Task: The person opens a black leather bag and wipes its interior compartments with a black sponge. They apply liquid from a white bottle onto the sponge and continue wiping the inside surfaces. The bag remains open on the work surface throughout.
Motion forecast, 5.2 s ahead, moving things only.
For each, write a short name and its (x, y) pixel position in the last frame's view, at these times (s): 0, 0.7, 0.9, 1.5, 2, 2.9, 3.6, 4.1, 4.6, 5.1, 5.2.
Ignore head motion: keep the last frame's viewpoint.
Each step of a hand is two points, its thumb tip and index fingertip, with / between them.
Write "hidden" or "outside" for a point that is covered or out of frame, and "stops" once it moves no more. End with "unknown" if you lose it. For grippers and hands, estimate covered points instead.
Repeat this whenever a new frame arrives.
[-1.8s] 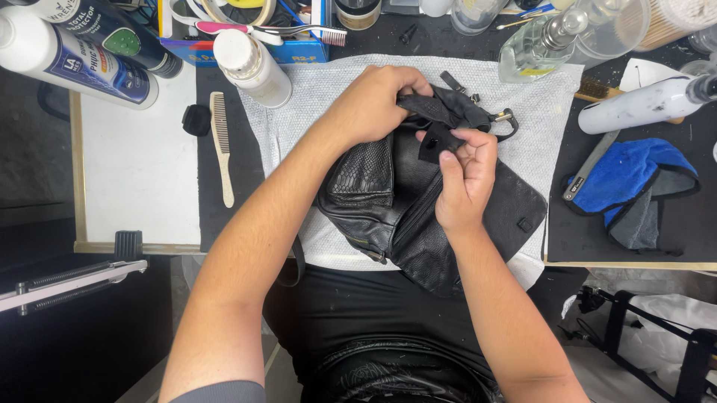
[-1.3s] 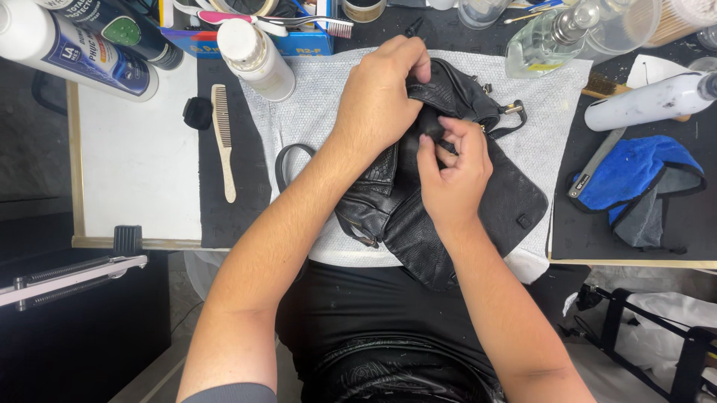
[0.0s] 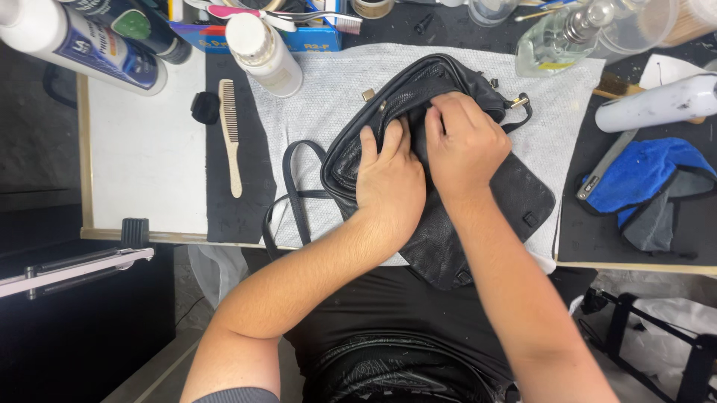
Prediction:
left hand: (409, 178)/(396, 162) (375, 170)/(369, 105) (378, 172)/(367, 108) (384, 185)/(374, 118) (394, 192)/(388, 118) (324, 173)/(323, 155) (323, 173)/(322, 155) (327, 176)/(324, 161) (374, 173)/(363, 148) (365, 133)/(345, 132) (372, 138)/(354, 128)
right hand: (433, 105)/(438, 99) (410, 120)/(406, 110) (411, 123)/(406, 117) (397, 152)/(387, 144) (380, 161)/(379, 152) (368, 165)/(365, 158) (367, 165)/(357, 146) (408, 181)/(404, 178) (402, 175)/(396, 168) (415, 144)/(425, 128) (418, 137)/(429, 137)

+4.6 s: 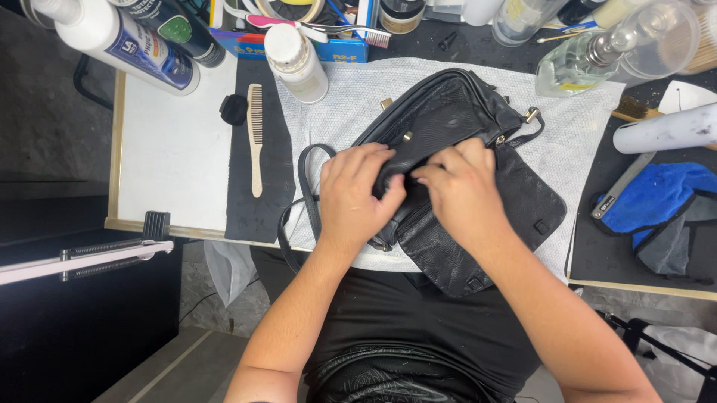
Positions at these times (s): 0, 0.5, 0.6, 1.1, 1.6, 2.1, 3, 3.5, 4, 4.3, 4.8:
black leather bag: (454, 177) (449, 176) (448, 179) (452, 177) (448, 177) (450, 176) (446, 176) (443, 173) (440, 174) (438, 174) (442, 181)
left hand: (399, 179)/(390, 153) (393, 139)/(373, 137) (398, 145)/(382, 134) (384, 123)/(383, 110) (379, 120)/(371, 114) (385, 118)/(375, 114) (378, 118)/(386, 98) (390, 119)/(387, 102) (384, 117)/(382, 104) (398, 121)/(397, 107) (400, 118)/(401, 101)
right hand: (423, 182)/(418, 175) (437, 153)/(448, 138) (440, 146)/(451, 147) (403, 136)/(413, 143) (401, 127)/(407, 134) (404, 133)/(407, 131) (398, 159)/(396, 155) (426, 121)/(435, 121) (390, 150)/(391, 138) (417, 130)/(414, 118) (433, 137)/(429, 130)

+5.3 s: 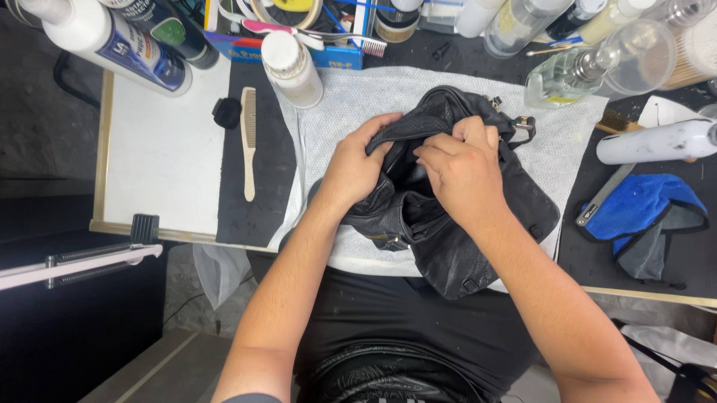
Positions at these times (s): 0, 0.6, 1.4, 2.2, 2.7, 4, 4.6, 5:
black leather bag: (439, 190) (447, 192) (429, 197) (422, 191) (420, 192) (381, 194) stops
black sponge: hidden hidden (408, 182) (386, 180) hidden hidden hidden hidden
left hand: (391, 146)/(400, 115) (391, 183)/(368, 160) (371, 190)/(346, 169) (366, 175)/(354, 149) (413, 203)/(414, 163) (403, 145)/(399, 146) (407, 147)/(406, 142) (429, 156)/(427, 150)
right hand: (420, 162)/(417, 153) (436, 174)/(430, 163) (393, 177)/(400, 175) (389, 194)/(382, 171) (441, 176)/(448, 132) (455, 126)/(444, 101) (448, 137)/(432, 112) (450, 134)/(435, 111)

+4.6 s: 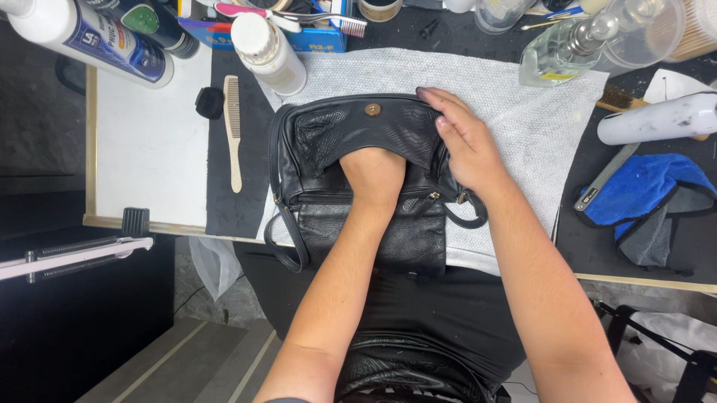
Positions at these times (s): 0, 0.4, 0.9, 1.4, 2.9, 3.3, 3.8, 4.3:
left hand: (397, 132)/(395, 127) (420, 142)/(419, 135) (425, 135)/(426, 124) (407, 167)/(410, 162) (408, 127)/(403, 115) (413, 135)/(410, 116) (430, 128)/(429, 128) (414, 135)/(416, 130)
right hand: (438, 120)/(422, 94) (440, 118)/(425, 94) (442, 118)/(426, 93) (438, 122)/(425, 95) (420, 116)/(429, 107) (424, 116)/(431, 106) (413, 130)/(420, 122) (422, 131)/(429, 122)

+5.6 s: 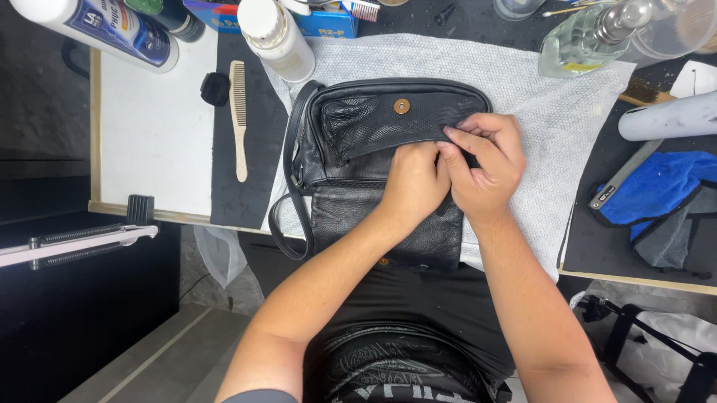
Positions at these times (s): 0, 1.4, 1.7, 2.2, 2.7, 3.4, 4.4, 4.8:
black sponge: hidden hidden hidden hidden hidden hidden (434, 230) (448, 173)
left hand: (449, 150)/(447, 152) (410, 140)/(412, 135) (383, 144)/(383, 123) (402, 153)/(400, 145) (391, 149)/(392, 149) (419, 164)/(417, 156) (429, 237)/(406, 215) (370, 178)/(335, 115)
right hand: (437, 142)/(450, 131) (438, 144)/(449, 139) (438, 141)/(450, 137) (439, 139)/(448, 135) (442, 138)/(450, 132) (443, 135)/(451, 129) (424, 241)/(434, 210) (443, 190)/(467, 169)

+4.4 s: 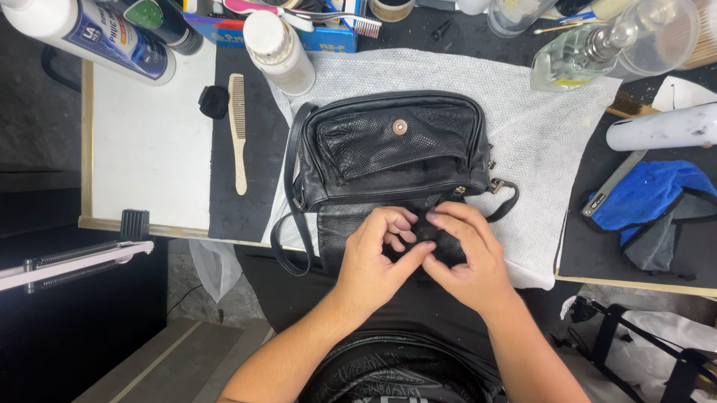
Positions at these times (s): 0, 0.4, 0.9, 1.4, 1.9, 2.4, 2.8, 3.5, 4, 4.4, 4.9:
black leather bag: (394, 179) (400, 185) (433, 190) (437, 190) (438, 188) (441, 188) (435, 187) (438, 183) (445, 186) stops
black sponge: (435, 238) (446, 183) (487, 153) (468, 158) (443, 163) (428, 166) (411, 187) (454, 152) (436, 183) (434, 168) (422, 182)
small white bottle: (278, 54) (278, 54) (296, 128) stops
white textured towel: (428, 161) (428, 161) (443, 173) stops
left hand: (430, 245)/(408, 225) (371, 188)/(336, 128) (398, 235)/(359, 188) (420, 157)/(418, 145) (414, 143)/(413, 136) (412, 140)/(411, 132) (411, 142)/(413, 131) (413, 142)/(416, 132) (413, 142)/(416, 134) (413, 144)/(416, 136) (417, 147)/(420, 138)
right hand: (424, 249)/(435, 219) (442, 199)/(465, 178) (475, 157)/(494, 142) (459, 161)/(473, 160) (443, 175)/(446, 164) (426, 178)/(430, 164) (417, 199)/(420, 189) (451, 160)/(456, 151) (429, 194)/(433, 184) (433, 174)/(436, 164) (418, 196)/(417, 184)

